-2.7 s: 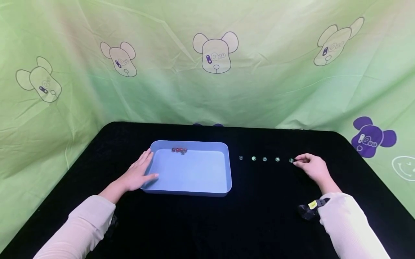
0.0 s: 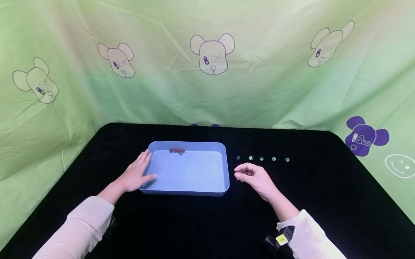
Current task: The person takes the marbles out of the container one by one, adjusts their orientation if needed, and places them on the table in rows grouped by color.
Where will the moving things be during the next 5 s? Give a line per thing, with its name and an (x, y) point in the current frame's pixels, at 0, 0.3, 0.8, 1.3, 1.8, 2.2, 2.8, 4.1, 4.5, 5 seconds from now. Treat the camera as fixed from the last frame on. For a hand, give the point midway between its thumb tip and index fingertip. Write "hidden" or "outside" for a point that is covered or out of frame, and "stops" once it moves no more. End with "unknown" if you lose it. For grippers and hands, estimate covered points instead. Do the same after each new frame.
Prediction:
right hand: (246, 173) (241, 171) (226, 163) (216, 158) (209, 154) (207, 151) (203, 147) (196, 147) (193, 149) (193, 151)

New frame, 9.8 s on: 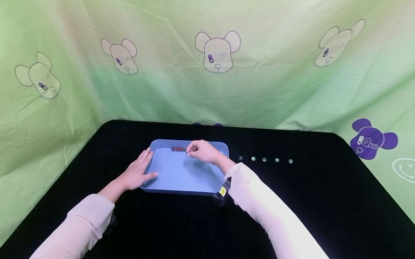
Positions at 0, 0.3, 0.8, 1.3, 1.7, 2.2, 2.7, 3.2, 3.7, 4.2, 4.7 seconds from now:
dark red glass marble: (187, 153) (188, 155) (194, 158) (205, 160) (216, 162) (230, 163) (242, 171) (245, 177) stops
right hand: (198, 154) (199, 156) (205, 158) (216, 161) (227, 163) (241, 165) (253, 172) (256, 178) (255, 174) stops

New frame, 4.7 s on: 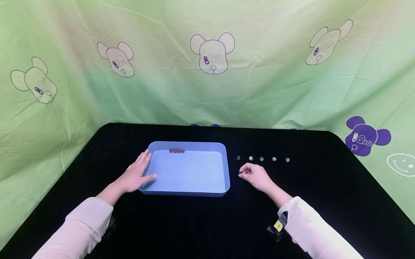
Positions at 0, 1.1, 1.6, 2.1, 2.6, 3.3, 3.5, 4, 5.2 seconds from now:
right hand: (251, 174) (252, 177) (247, 179) (236, 180) (222, 178) (205, 162) (202, 158) (196, 153) (196, 146)

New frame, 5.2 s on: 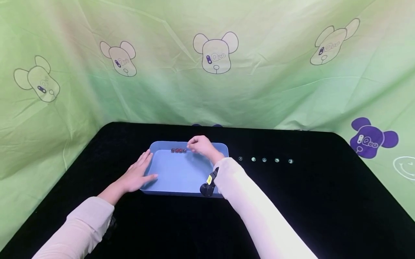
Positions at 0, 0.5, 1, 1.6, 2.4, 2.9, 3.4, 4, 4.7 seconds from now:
dark red glass marble: (185, 151) (185, 151) (185, 151) (185, 150) (186, 153) (187, 154) (189, 153) (188, 152) (196, 154)
right hand: (198, 146) (197, 149) (197, 151) (195, 151) (196, 153) (198, 156) (201, 154) (198, 152) (207, 155)

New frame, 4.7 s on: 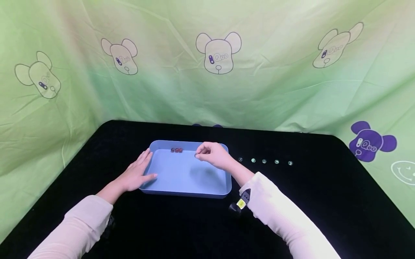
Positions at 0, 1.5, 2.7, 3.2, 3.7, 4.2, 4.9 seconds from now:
dark red glass marble: (196, 155) (235, 169) (253, 177) (255, 176) stops
right hand: (208, 155) (246, 170) (264, 178) (267, 176) stops

